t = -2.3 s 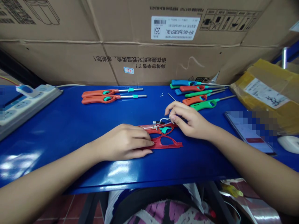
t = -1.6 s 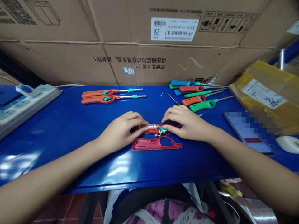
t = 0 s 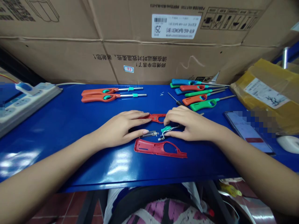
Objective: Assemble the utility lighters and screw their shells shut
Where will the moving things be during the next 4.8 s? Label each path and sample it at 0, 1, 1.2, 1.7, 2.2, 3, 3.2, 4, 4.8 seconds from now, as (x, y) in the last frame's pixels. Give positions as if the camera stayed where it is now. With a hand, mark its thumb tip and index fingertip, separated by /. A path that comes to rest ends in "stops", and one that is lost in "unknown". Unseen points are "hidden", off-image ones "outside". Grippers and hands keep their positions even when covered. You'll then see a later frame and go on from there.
red lighter shell half (base): (160, 149) (152, 136) (151, 136) (149, 138) (149, 138) (149, 138) (152, 138) (150, 136) (151, 135)
green plastic trigger: (167, 129) (163, 125) (163, 125) (163, 125) (161, 119) stops
clear gas tank with valve: (149, 134) (144, 124) (144, 124) (141, 126) (144, 125) (146, 128) (147, 128) (149, 126) (149, 126)
metal nozzle tube with igniter wires: (183, 124) (179, 127) (178, 127) (183, 127) (177, 128) (183, 132) (183, 133) (176, 140) (176, 137)
left hand: (147, 133)/(153, 120) (144, 143)/(142, 134) (143, 143)/(140, 133) (141, 132)/(140, 127) (142, 126)/(145, 119) (146, 132)/(152, 127) (149, 139)/(154, 130) (148, 140)/(152, 133) (148, 139)/(151, 133)
right hand: (167, 135)/(167, 127) (177, 131)/(174, 129) (175, 129)/(171, 129) (176, 128)/(176, 127) (168, 119)/(169, 117) (172, 135)/(175, 133) (173, 136)/(175, 134) (175, 143)/(179, 141) (177, 135)/(179, 140)

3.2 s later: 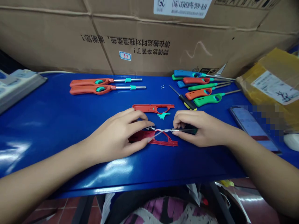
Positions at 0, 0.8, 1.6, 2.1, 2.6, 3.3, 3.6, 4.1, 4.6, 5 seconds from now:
red lighter shell half (base): (154, 138) (151, 136) (152, 135) (153, 135) (151, 133) (151, 132) (152, 130) (153, 131) (150, 135) (150, 134)
metal nozzle tube with igniter wires: (186, 131) (178, 138) (179, 135) (179, 136) (186, 133) (183, 133) stops
left hand: (149, 138)/(154, 127) (148, 139)/(152, 131) (148, 138)/(151, 131) (148, 139)/(151, 131) (147, 136)/(152, 130) (147, 134)/(153, 135) (147, 136)/(155, 136) (146, 134)/(155, 132) (147, 131)/(155, 125) (145, 129)/(153, 125)
right hand: (176, 134)/(178, 132) (179, 143)/(183, 139) (180, 133)/(182, 138) (180, 134)/(181, 139) (172, 137)/(173, 134) (171, 134)/(170, 134) (173, 132)/(171, 132) (172, 131)/(168, 130) (171, 132)/(167, 131) (171, 133)/(170, 133)

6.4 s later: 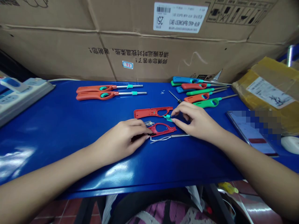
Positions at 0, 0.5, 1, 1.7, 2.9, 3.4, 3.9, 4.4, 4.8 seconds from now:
green plastic trigger: (168, 118) (167, 120) (167, 115) (172, 117) (160, 130) stops
metal nozzle tube with igniter wires: (184, 136) (184, 136) (184, 136) (184, 136) (178, 133) (179, 133) (182, 134) stops
left hand: (148, 136)/(155, 135) (148, 133)/(155, 131) (150, 133)/(157, 132) (149, 134)/(159, 131) (153, 130)/(158, 128) (153, 132)/(156, 130) (151, 134)/(159, 133) (150, 133)/(157, 131) (153, 138)/(157, 135)
right hand: (175, 120)/(173, 117) (172, 121)/(172, 120) (173, 116)/(174, 118) (175, 121)/(175, 119) (168, 131)/(167, 135) (168, 132)/(167, 135) (170, 129)/(170, 133) (168, 133)/(169, 136) (168, 134)/(167, 136)

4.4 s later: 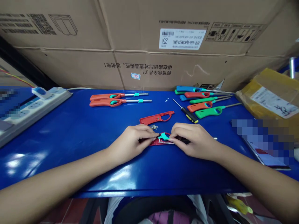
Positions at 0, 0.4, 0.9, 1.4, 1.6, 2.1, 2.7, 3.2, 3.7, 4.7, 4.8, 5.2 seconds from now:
green plastic trigger: (164, 137) (163, 138) (162, 137) (163, 138) (163, 138) (163, 139) (165, 141) (166, 144) (164, 142) stops
left hand: (154, 139)/(161, 137) (157, 144)/(161, 141) (154, 147)/(158, 140) (154, 147)/(156, 143) (154, 147)/(156, 142) (155, 147)/(158, 142) (156, 149)/(163, 140) (156, 153)/(166, 146) (154, 148)/(162, 143) stops
right hand: (171, 139)/(172, 142) (171, 140)/(171, 142) (171, 140)/(169, 142) (171, 140)/(170, 143) (172, 140)/(170, 143) (172, 140)/(171, 144) (175, 143)/(172, 145) (177, 148)/(172, 149) (185, 144)/(184, 144) (185, 137)/(177, 141) (184, 138)/(177, 142) (185, 139)/(179, 143)

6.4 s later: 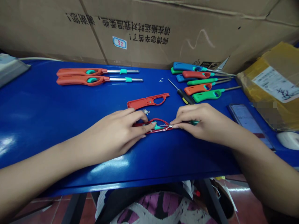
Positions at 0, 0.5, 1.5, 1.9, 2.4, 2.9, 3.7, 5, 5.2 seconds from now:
metal nozzle tube with igniter wires: (187, 123) (175, 124) (175, 123) (180, 125) (184, 122) (183, 121) (180, 124) (176, 123) (176, 123)
right hand: (175, 124)/(171, 127) (179, 122)/(175, 128) (180, 122)/(175, 125) (178, 123)/(178, 128) (175, 124)/(172, 124) (168, 124)/(171, 124) (166, 127)/(171, 129) (166, 126)/(168, 127) (167, 126)/(167, 126)

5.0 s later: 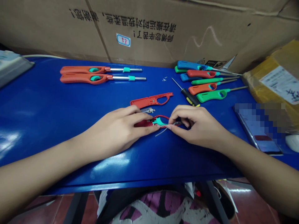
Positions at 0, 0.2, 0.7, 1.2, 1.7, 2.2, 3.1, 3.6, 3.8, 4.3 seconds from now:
red lighter shell half (base): (151, 123) (151, 123) (151, 123) (152, 122) (152, 122) (152, 122) (155, 127) stops
green plastic trigger: (159, 122) (159, 122) (159, 122) (161, 123) (161, 122) (161, 122) (164, 126) stops
clear gas tank with valve: (148, 111) (148, 111) (148, 111) (148, 111) (148, 111) (148, 111) (145, 114) (150, 122) stops
metal nozzle tube with igniter wires: (179, 123) (179, 123) (184, 129) (188, 130) (186, 130) (185, 131) (193, 121) (193, 123) (191, 124) (191, 125)
left hand: (145, 132)/(160, 127) (146, 131)/(160, 127) (145, 132)/(159, 128) (148, 132)/(159, 129) (148, 130)/(160, 128) (150, 128)/(162, 127) (147, 119)/(147, 116) (151, 125)/(154, 122) stops
right hand: (169, 126)/(172, 128) (171, 126)/(170, 126) (173, 129)/(169, 132) (175, 129)/(170, 133) (173, 129)/(171, 133) (172, 131)/(169, 132) (173, 131)/(178, 132) (169, 123)/(170, 124) (169, 124)/(168, 125) (172, 126)/(171, 128)

